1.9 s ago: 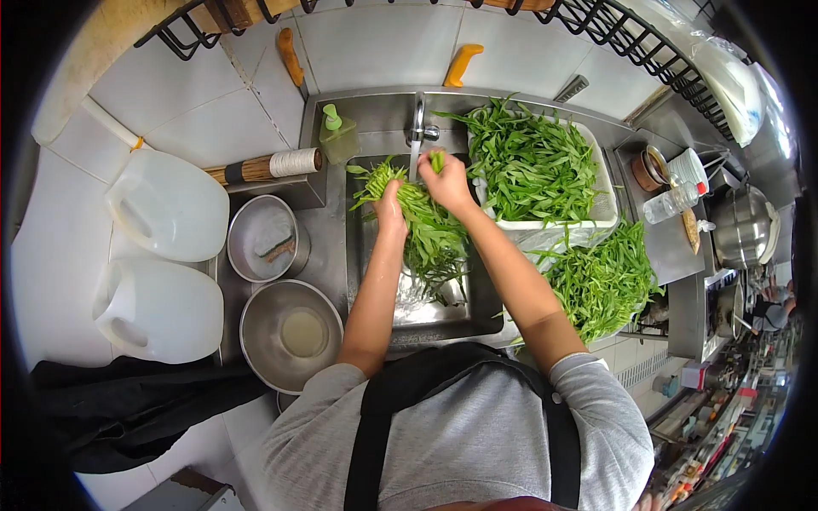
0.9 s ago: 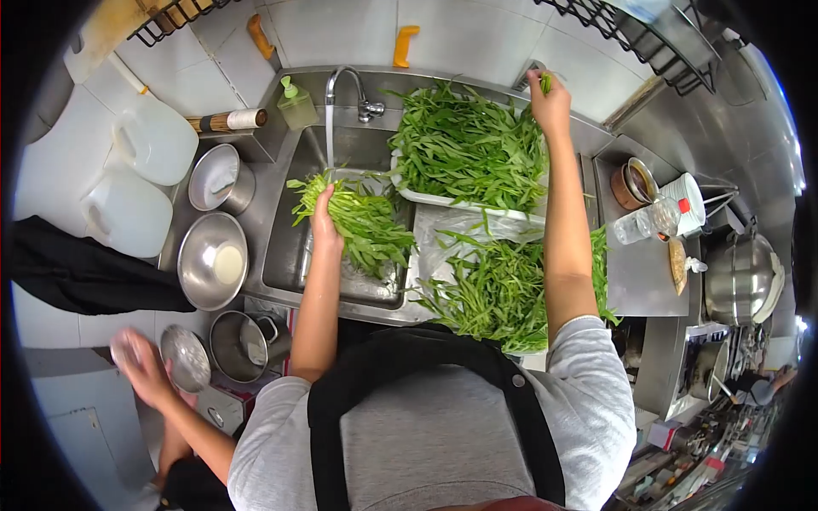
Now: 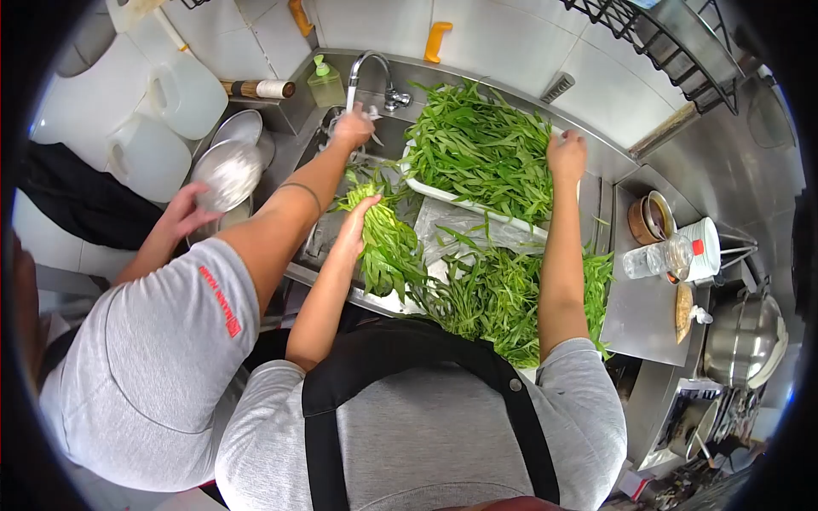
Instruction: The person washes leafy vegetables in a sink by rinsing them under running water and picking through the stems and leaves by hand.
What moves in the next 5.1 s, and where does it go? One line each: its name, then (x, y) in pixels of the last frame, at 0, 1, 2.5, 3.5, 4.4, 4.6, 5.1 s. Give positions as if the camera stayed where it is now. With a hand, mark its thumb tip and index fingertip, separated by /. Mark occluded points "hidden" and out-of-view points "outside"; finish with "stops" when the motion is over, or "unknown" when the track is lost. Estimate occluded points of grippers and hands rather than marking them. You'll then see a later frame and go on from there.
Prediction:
large bunch of leafy greens: (382, 238) (390, 232) (412, 230) (411, 220) stops
left hand: (372, 190)/(378, 193) (398, 195)/(395, 191) (399, 185)/(417, 191) (402, 188)/(399, 178) (417, 193)/(414, 182) stops
right hand: (549, 142)/(567, 142) (419, 203)/(424, 197) (425, 198)/(428, 193) (432, 180)/(433, 181) (434, 186)/(439, 187) (455, 179)/(456, 178) (435, 187)/(440, 187)

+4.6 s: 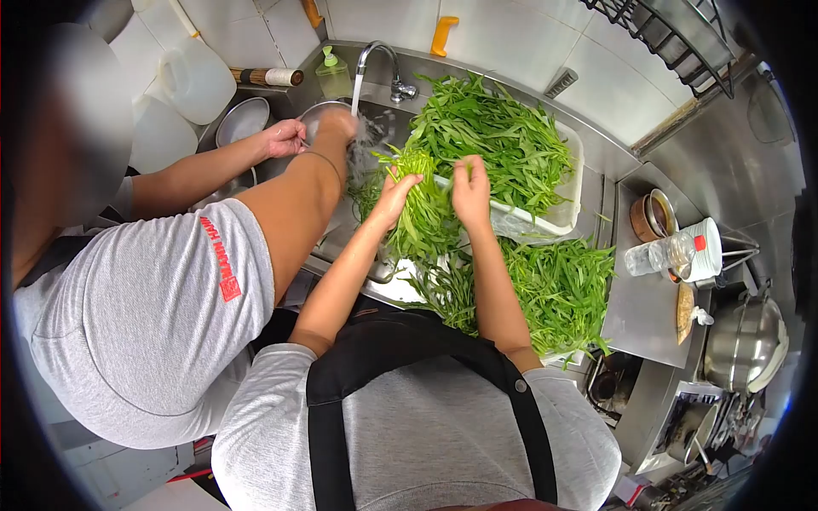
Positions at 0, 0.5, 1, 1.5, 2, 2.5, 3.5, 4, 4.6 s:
large bunch of leafy greens: (421, 204) (419, 205) (414, 202) (420, 204) (418, 200) (428, 199) (316, 176) (297, 183) (295, 183)
small handful of green stalks: hidden hidden (479, 196) (465, 196) (503, 173) (460, 196) (366, 131) (400, 132) (398, 129)
left hand: (418, 176)/(417, 167) (422, 179)/(423, 168) (412, 176)/(411, 166) (421, 178)/(424, 170) (416, 170)/(426, 172) (429, 173)/(430, 162) (296, 142)/(310, 145) (293, 160)/(304, 163) (292, 161)/(301, 162)
right hand: (458, 163)/(459, 163) (438, 171)/(443, 171) (485, 154)/(487, 156) (445, 170)/(453, 170) (527, 128)/(528, 132) (441, 167)/(445, 167) (382, 86)/(386, 96) (420, 88)/(421, 101) (412, 91)/(423, 96)

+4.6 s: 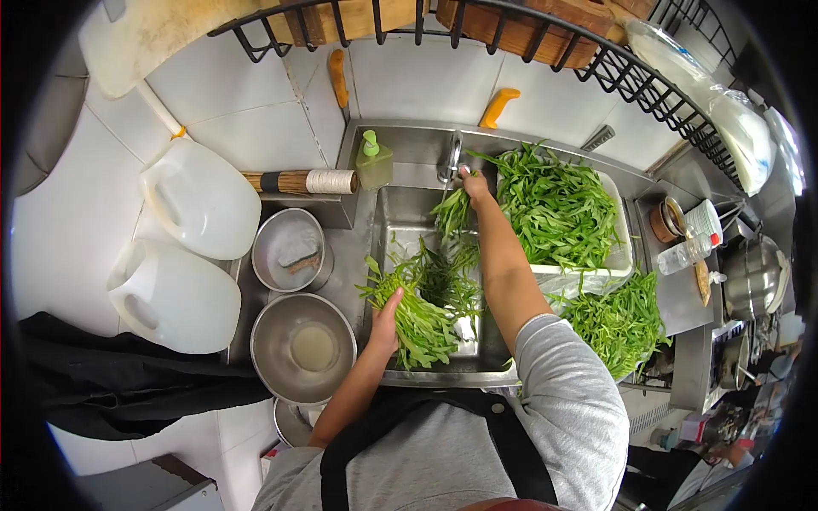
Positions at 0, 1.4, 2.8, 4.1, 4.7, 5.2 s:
large bunch of leafy greens: (412, 316) (421, 310) (441, 293) (441, 251) (441, 281) (437, 312)
small handful of green stalks: (452, 210) (435, 235) (506, 243) hidden hidden hidden
left hand: (400, 294)/(404, 289) (399, 280)/(412, 280) (413, 251)/(420, 254) (424, 197)/(442, 199) (429, 244)/(444, 249) (425, 285)/(437, 287)
right hand: (461, 167)/(467, 169) (438, 191)/(434, 197) (505, 203)/(508, 207) (443, 202)/(447, 202) (453, 242)/(454, 245) (447, 288)/(450, 289)

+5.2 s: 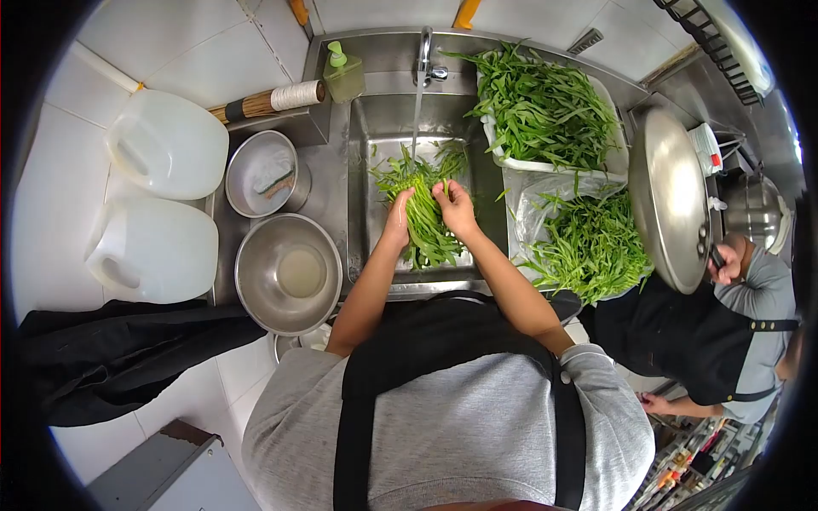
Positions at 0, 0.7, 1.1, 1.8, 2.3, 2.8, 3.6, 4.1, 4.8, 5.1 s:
large bunch of leafy greens: (423, 217) (432, 226) (429, 254) (426, 270) (422, 252) (416, 245) (397, 258) (398, 258) (402, 257) (406, 252)
left hand: (408, 190)/(421, 191) (422, 197)/(438, 197) (417, 230)/(432, 231) (422, 253)/(425, 247) (418, 237)/(419, 232) (411, 231)/(416, 226) (389, 249)/(406, 247) (388, 248)/(405, 245) (394, 246)/(408, 242) (397, 240)/(409, 240)
right hand: (431, 189)/(435, 191) (435, 203)/(442, 199) (433, 247)/(440, 242) (435, 264)/(439, 260) (431, 246)/(435, 245) (427, 242)/(431, 241) (406, 259)/(413, 253) (406, 259)/(413, 256) (411, 256)/(417, 253) (414, 253)/(421, 252)

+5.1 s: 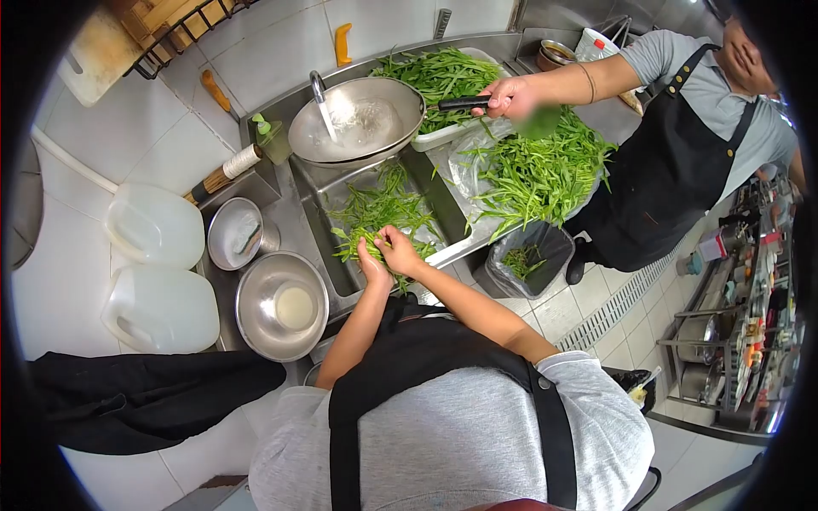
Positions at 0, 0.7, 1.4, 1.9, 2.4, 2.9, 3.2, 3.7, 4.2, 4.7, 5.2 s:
large bunch of leafy greens: (371, 247) (381, 233) (341, 257) (350, 241) (342, 239) (359, 231) (367, 214) (336, 174) (340, 159) (364, 171) (359, 175)
small handful of green stalks: hidden hidden (355, 218) (365, 209) (371, 208) (380, 201) (389, 184) (361, 153) (359, 140) (358, 130) (439, 83)
left hand: (359, 240)/(371, 238) (357, 217)/(372, 211) (309, 247)/(322, 231) (346, 230)/(337, 216) (331, 231)/(323, 225) (357, 216)/(347, 208) (362, 195)/(354, 185) (334, 152)/(321, 145) (332, 136)/(327, 132) (350, 141)/(353, 144) (346, 157)/(349, 158)
right hand: (375, 242)/(382, 240) (386, 203)/(385, 204) (323, 233)/(327, 223) (334, 220)/(339, 216) (359, 210)/(361, 210) (352, 185)/(352, 193) (362, 151)/(364, 166) (330, 136)/(335, 142) (324, 127)/(329, 123) (331, 105)/(335, 105) (450, 60)/(471, 55)

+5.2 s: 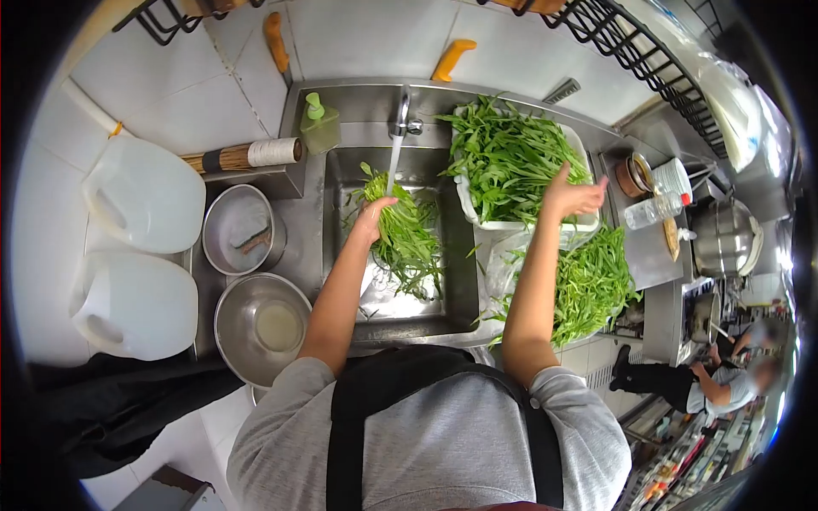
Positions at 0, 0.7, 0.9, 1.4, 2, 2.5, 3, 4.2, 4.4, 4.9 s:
large bunch of leafy greens: (399, 225) (394, 210) stops
small handful of green stalks: hidden hidden hidden hidden hidden (440, 170) (423, 198) (428, 201) (433, 201) (426, 195)
left hand: (394, 199)/(397, 197) (406, 194)/(399, 178) (394, 183)/(394, 176) (392, 184)/(385, 175) (393, 185)/(392, 177) (386, 182)/(390, 176) (395, 190)/(394, 178) (385, 181)/(391, 174) (388, 182)/(387, 176) (391, 179)/(385, 172)
right hand: (561, 163)/(584, 171) (395, 174)/(409, 175) (405, 164)/(402, 165) (411, 172)/(410, 168) (399, 171)/(402, 167) (470, 136)/(463, 134) (397, 162)/(401, 164) (395, 168)/(399, 167) (405, 163)/(404, 165) (403, 155)/(401, 153)

